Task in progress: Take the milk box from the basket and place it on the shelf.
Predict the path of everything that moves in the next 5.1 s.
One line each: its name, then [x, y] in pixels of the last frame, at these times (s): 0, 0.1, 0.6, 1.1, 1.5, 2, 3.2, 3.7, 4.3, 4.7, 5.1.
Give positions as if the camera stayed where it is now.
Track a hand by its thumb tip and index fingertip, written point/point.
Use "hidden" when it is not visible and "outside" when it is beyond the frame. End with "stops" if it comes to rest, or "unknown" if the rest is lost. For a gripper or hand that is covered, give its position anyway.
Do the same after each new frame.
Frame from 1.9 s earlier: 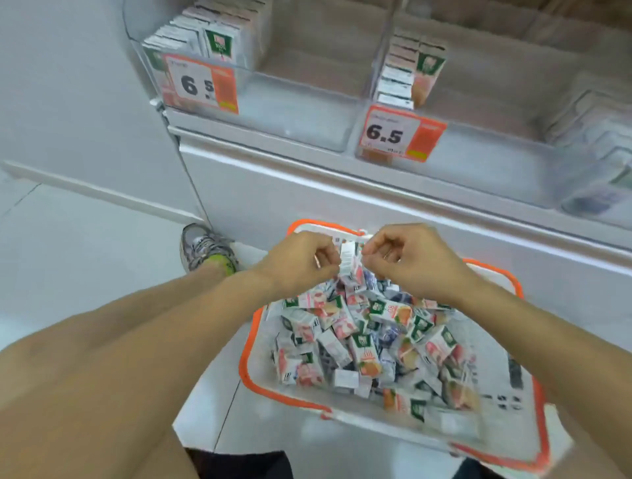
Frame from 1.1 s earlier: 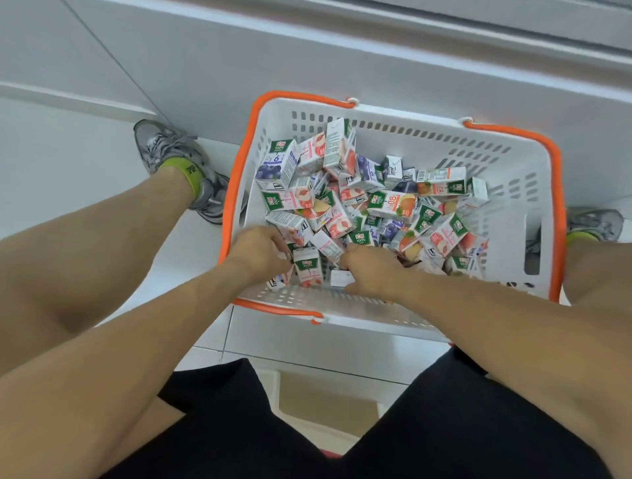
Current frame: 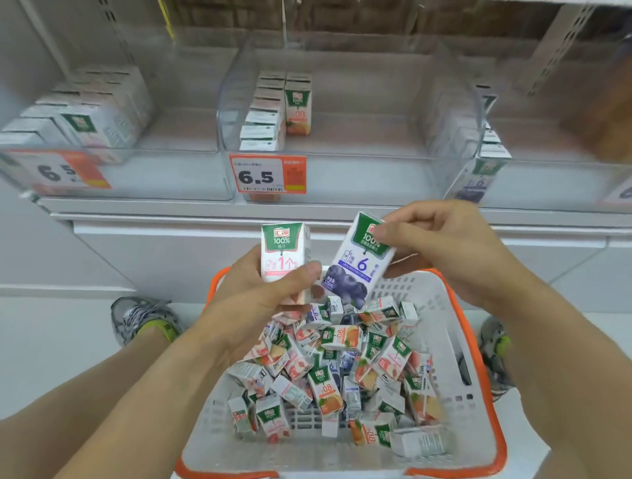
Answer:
pink peach drink carton: [285, 259] [295, 254] [364, 220] [431, 185] [429, 181] [383, 179] [81, 133] [73, 134] stops
purple grape drink carton: [357, 260] [354, 261] [422, 224] [551, 95] [484, 115] [492, 110] stops
purple grape drink carton: [233, 318] [233, 318] [233, 318] [233, 318] [233, 318] [233, 318] [233, 318] [233, 318] [239, 309] [240, 318] [251, 325]
pink peach drink carton: [285, 297] [285, 297] [285, 297] [285, 297] [285, 297] [285, 297] [285, 297] [285, 297] [285, 297] [284, 292] [287, 311]
left hand: [317, 273]/[305, 255] [331, 268]/[319, 246] [398, 226]/[373, 199] [455, 195]/[442, 163] [451, 189]/[440, 158] [395, 174]/[382, 157] [65, 191]/[34, 152] [159, 222]/[162, 222] [251, 335]/[240, 308] [241, 339]/[244, 324] [259, 348]/[236, 320]
right hand: [375, 238]/[379, 240] [368, 239]/[370, 233] [445, 224]/[438, 186] [552, 112]/[580, 76] [484, 122]/[491, 101] [439, 127]/[436, 118] [72, 143]/[83, 120] [179, 221]/[177, 220] [316, 345]/[324, 346] [271, 298]/[290, 300] [281, 326]/[290, 305]

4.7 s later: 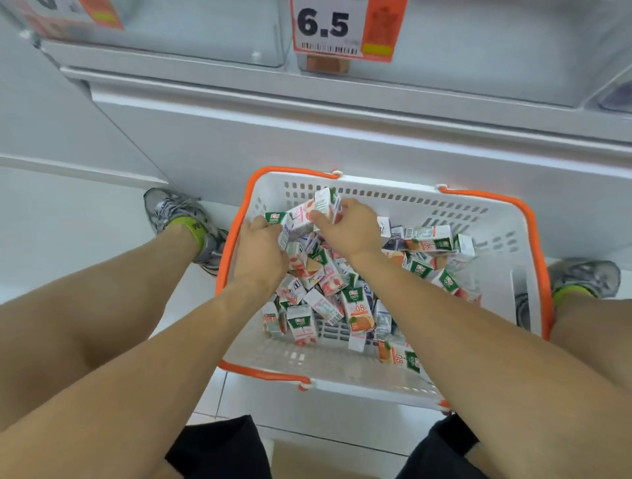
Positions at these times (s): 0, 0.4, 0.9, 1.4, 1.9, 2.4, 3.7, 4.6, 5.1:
purple grape drink carton: [276, 226] [289, 235] [312, 216] [240, 128] [44, 29] [93, 26] outside outside outside
pink peach drink carton: [327, 205] [328, 226] [342, 210] [307, 153] outside outside hidden hidden hidden
left hand: [277, 249]/[281, 234] [297, 261]/[273, 228] [320, 234]/[323, 226] [268, 191]/[260, 146] [96, 69]/[30, 7] [129, 62]/outside [562, 21]/outside [574, 29]/[583, 9] [384, 324]/[387, 315]
right hand: [314, 209]/[334, 215] [322, 241]/[334, 221] [352, 230]/[350, 211] [311, 133]/[321, 109] outside outside outside outside [442, 337]/[440, 323]

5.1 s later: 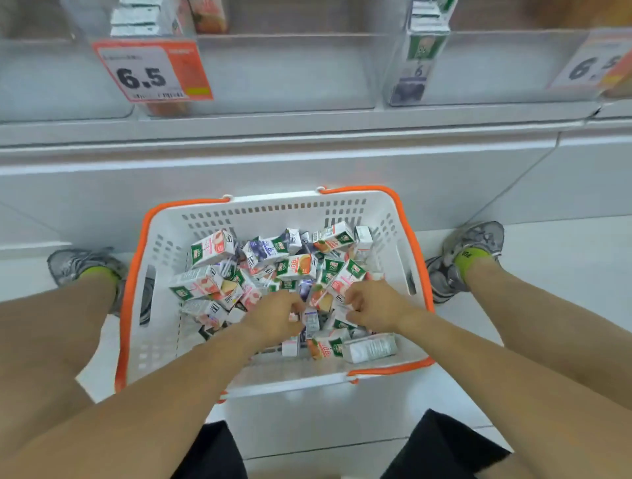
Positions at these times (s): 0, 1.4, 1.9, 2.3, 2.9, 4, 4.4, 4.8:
orange fruit drink carton: hidden [315, 281] [252, 194] [173, 170] [119, 127] [204, 2] outside outside
pink peach drink carton: [369, 348] [346, 263] [305, 181] [235, 188] [204, 117] [268, 25] [187, 38] outside
left hand: [301, 321]/[303, 313] [321, 267]/[322, 271] [284, 187]/[289, 169] [223, 155]/[218, 133] [111, 68]/[137, 77] outside [180, 54]/[181, 5] outside
right hand: [350, 317]/[349, 306] [348, 249]/[345, 239] [316, 150]/[299, 160] [250, 166]/[249, 140] [212, 107]/[221, 69] [277, 29]/outside [196, 32]/outside outside

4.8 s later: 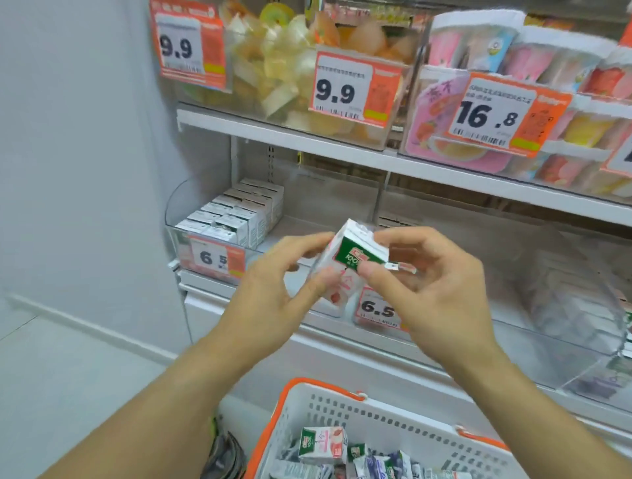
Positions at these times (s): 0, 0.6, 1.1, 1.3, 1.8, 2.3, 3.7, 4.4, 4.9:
pink peach drink carton: [348, 263] [295, 205] stops
pink peach drink carton: hidden hidden hidden hidden hidden outside [366, 394] [420, 390] [530, 380]
purple grape drink carton: [378, 473] [378, 473] [378, 473] [378, 473] [378, 473] [376, 474] [426, 403] [462, 371] outside
left hand: [338, 269]/[336, 233] [264, 268]/[260, 254] [254, 272]/[261, 250] [266, 281]/[268, 258] outside outside [388, 396]/[372, 393] [444, 345]/[443, 363] [553, 380]/[511, 364]
right hand: [362, 268]/[373, 243] [298, 198]/[302, 189] [300, 196]/[289, 188] [295, 237]/[288, 231] [423, 459]/[429, 456] outside [413, 432]/[411, 362] [517, 388]/[497, 361] outside

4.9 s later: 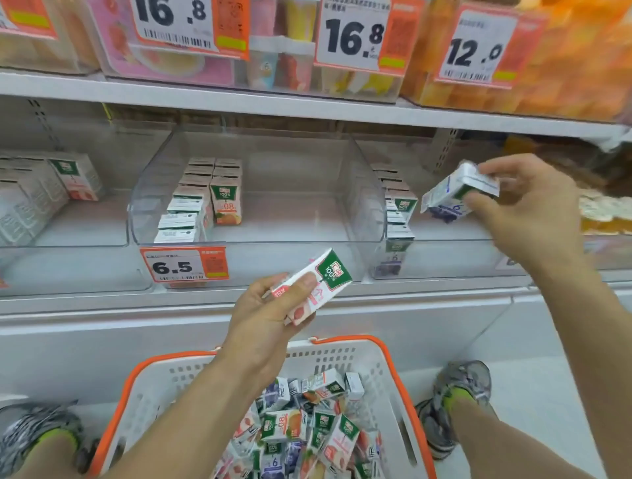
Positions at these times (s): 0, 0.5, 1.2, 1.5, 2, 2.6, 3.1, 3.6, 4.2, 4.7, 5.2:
pink peach drink carton: [311, 286] [292, 280] [199, 286] outside [61, 183] [67, 188] stops
purple grape drink carton: [458, 193] [409, 210] stops
pink peach drink carton: outside outside outside outside outside outside outside outside outside outside [200, 398]
pink peach drink carton: outside outside outside outside outside outside outside outside outside outside [251, 386]
left hand: [313, 282]/[299, 277] [292, 274]/[282, 268] [174, 279]/[186, 277] outside [7, 250]/outside outside [200, 440]/[199, 441] outside outside outside [186, 371]/[195, 383]
right hand: [464, 194]/[476, 171] [406, 218]/[414, 197] [210, 276]/[222, 253] outside [48, 176]/[48, 159] [5, 190]/outside [230, 463]/[225, 461] outside outside outside/[264, 478] [265, 397]/[268, 390]

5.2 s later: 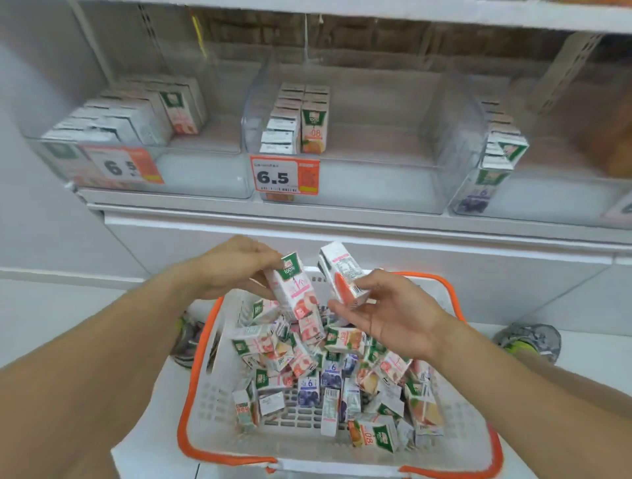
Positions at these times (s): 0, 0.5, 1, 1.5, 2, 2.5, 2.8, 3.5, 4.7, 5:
pink peach drink carton: [293, 285] [285, 246] [280, 241] [272, 211] [160, 144] [114, 60] [134, 82] [135, 93] hidden hidden
pink peach drink carton: [343, 274] [321, 238] [311, 241] [294, 253] [228, 189] [153, 92] [163, 113] [164, 126] [166, 129] hidden
left hand: [281, 265]/[287, 276] [284, 229]/[289, 244] [304, 211]/[305, 230] [292, 235]/[290, 215] [227, 171]/[211, 129] [132, 156]/[116, 128] [148, 159]/[132, 142] [154, 162]/[135, 140] [259, 346]/[261, 320] [274, 339]/[265, 320]
right hand: [350, 289]/[350, 286] [311, 265]/[329, 246] [296, 277]/[325, 246] [295, 265]/[304, 228] [228, 220]/[207, 139] [155, 119]/[155, 55] [162, 129]/[157, 78] [159, 130]/[171, 96] [311, 331]/[311, 316] [308, 328]/[318, 321]

